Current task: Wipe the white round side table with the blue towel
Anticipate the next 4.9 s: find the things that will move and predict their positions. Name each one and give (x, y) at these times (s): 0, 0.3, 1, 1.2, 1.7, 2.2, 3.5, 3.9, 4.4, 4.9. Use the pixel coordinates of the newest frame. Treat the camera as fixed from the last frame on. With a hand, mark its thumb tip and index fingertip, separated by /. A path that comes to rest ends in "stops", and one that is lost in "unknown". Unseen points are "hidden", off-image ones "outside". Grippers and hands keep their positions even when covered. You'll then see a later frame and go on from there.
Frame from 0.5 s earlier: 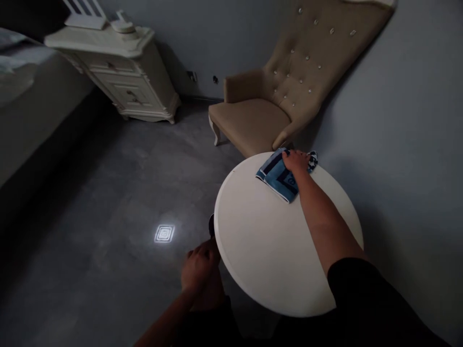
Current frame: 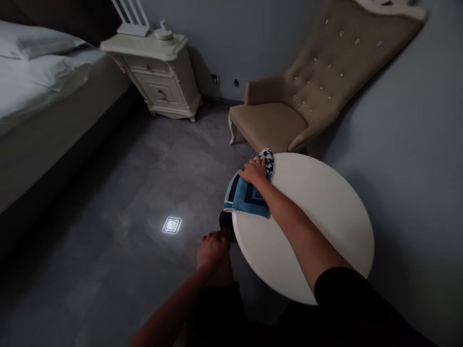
blue patterned towel: (250, 189) (243, 223) (298, 270) (320, 279) (339, 261) (335, 202) (267, 258) (302, 268) (347, 268) (339, 209)
right hand: (240, 170)/(244, 167) (228, 205)/(227, 199) (280, 291)/(284, 271) (314, 285)/(321, 266) (356, 244)/(373, 243) (349, 178)/(350, 187) (241, 257)/(233, 243) (290, 288)/(293, 266) (357, 251)/(367, 245) (346, 183)/(351, 187)

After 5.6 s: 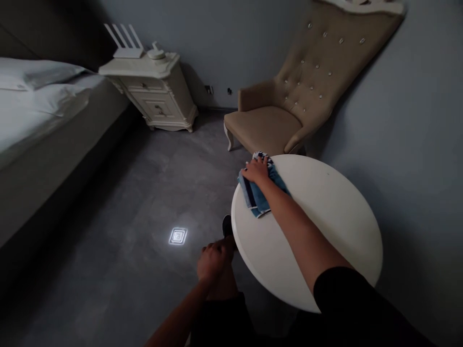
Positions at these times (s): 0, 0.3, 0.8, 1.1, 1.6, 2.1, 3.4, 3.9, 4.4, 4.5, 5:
blue patterned towel: (258, 187) (250, 215) (284, 274) (309, 276) (358, 267) (344, 206) (284, 248) (276, 245) (277, 244) (279, 246) (282, 247)
left hand: (222, 246)/(224, 248) (220, 249)/(220, 253) (224, 251)/(221, 253) (224, 249)/(222, 250) (230, 249)/(227, 251) (228, 246)/(228, 249) (231, 249)/(227, 252) unknown
right hand: (243, 169)/(247, 166) (227, 205)/(227, 196) (256, 282)/(253, 262) (297, 294)/(302, 276) (360, 245)/(375, 238) (347, 178)/(350, 182) (298, 221)/(294, 208) (275, 213)/(275, 210) (257, 255)/(263, 234) (265, 255)/(266, 241) (280, 281)/(279, 257)

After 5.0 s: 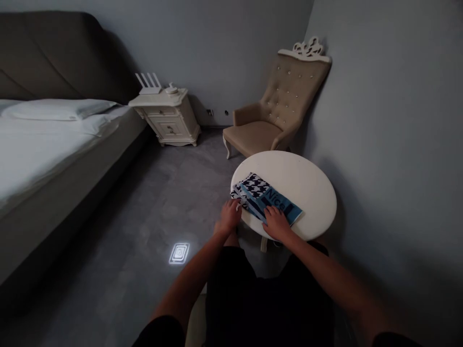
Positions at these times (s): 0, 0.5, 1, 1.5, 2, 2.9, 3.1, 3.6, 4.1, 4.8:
blue patterned towel: (265, 203) (273, 206) (273, 208) (270, 195) (301, 120) (281, 197) (282, 199) (277, 205) stops
left hand: (239, 206)/(241, 200) (245, 202)/(256, 196) (238, 197)/(247, 195) (246, 174)/(248, 173) (257, 97)/(259, 93) (248, 213)/(250, 215) (247, 211)/(251, 211) (245, 232)/(251, 222) (242, 225)/(250, 219) (242, 211)/(246, 210)
right hand: (263, 223)/(263, 210) (293, 231)/(286, 224) (290, 229)/(288, 228) (300, 200)/(300, 207) (380, 97)/(367, 109) (310, 230)/(306, 231) (315, 226)/(310, 226) (304, 246)/(299, 233) (310, 243)/(303, 233) (311, 237)/(309, 231)

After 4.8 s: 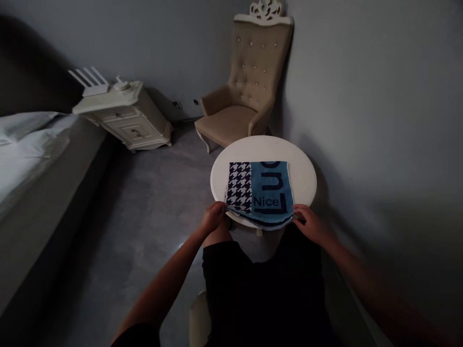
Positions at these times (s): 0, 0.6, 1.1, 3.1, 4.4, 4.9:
blue patterned towel: (260, 193) (260, 195) (260, 182) (259, 196) (260, 202) (258, 196)
left hand: (224, 209)/(228, 207) (225, 219)/(232, 217) (220, 142)/(220, 143) (224, 210)/(222, 210) (237, 231)/(235, 229) (232, 209)/(229, 208)
right hand: (295, 219)/(292, 214) (294, 226)/(286, 217) (308, 138)/(311, 140) unknown

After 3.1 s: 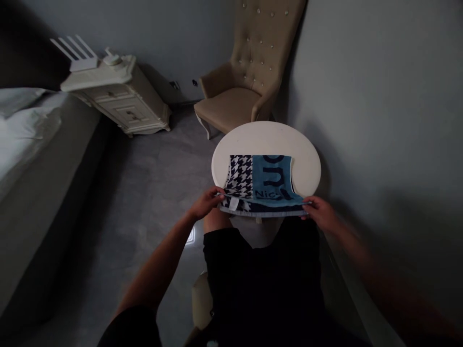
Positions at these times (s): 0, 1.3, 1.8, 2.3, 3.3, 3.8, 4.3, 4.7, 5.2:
left hand: (225, 197)/(223, 197) (238, 218)/(236, 216) (233, 196)/(231, 195) (239, 221)/(233, 221) (236, 231)/(238, 222) (235, 186)/(234, 184) (238, 181)/(233, 180) (235, 181)/(233, 183) (231, 185)/(228, 187)

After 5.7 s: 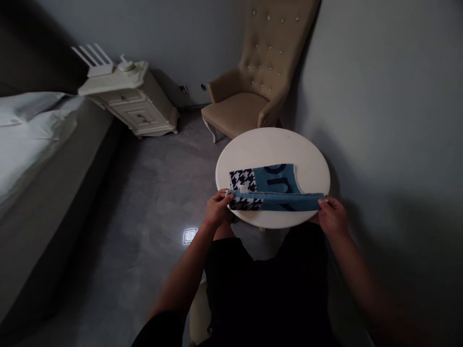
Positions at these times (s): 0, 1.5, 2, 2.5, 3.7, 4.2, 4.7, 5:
blue patterned towel: (269, 189) (279, 135) (285, 125) (281, 93) (271, 187) stops
right hand: (318, 199)/(321, 200) (408, 78)/(402, 79) (412, 60)/(402, 74) (384, 33)/(383, 31) (284, 207)/(280, 200) (264, 180)/(267, 168) (296, 158)/(299, 153) (299, 158)/(299, 156)

